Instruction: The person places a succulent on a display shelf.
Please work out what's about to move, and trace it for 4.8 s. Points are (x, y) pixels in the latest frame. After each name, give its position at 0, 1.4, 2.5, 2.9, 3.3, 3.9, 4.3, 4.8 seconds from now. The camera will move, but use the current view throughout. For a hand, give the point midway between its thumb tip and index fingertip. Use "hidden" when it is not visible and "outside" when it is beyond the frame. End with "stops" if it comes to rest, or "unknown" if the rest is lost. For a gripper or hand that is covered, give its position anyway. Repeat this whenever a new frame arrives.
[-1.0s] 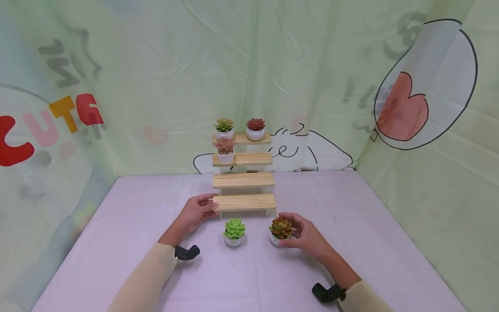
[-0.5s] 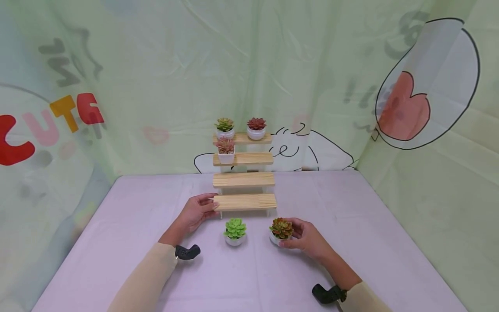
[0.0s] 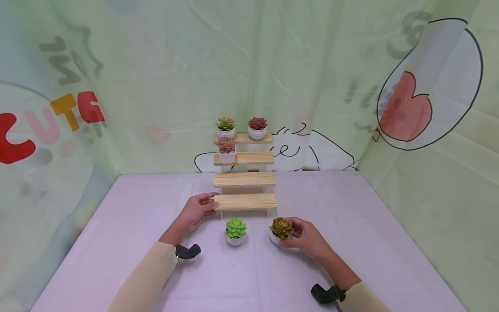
reddish-green succulent in round white pot: (281, 231) (276, 220) (270, 196) (267, 186) (264, 177) (262, 162) (260, 155) (261, 150)
right hand: (289, 230) (286, 220) (280, 196) (277, 185) (274, 177) (273, 162) (271, 154) (270, 150)

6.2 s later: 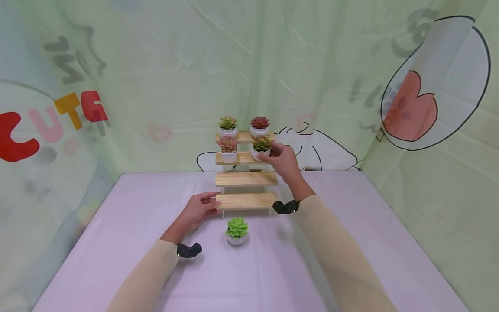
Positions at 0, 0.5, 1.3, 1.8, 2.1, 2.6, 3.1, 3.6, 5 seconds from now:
bright green succulent in round white pot: (237, 231) (237, 231) (237, 231) (237, 231) (237, 231) (238, 231) (238, 230) (238, 228) (240, 216)
right hand: (274, 149) (280, 157) (268, 197) (253, 222) (248, 230) (245, 231) (245, 230) (245, 229) (248, 215)

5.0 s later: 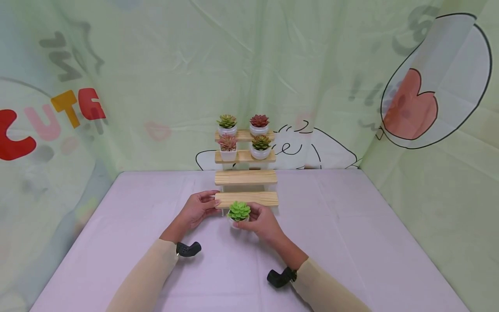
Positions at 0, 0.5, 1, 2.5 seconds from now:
bright green succulent in round white pot: (239, 215) (238, 211) (237, 203) (230, 173)
right hand: (248, 214) (247, 209) (245, 201) (241, 172)

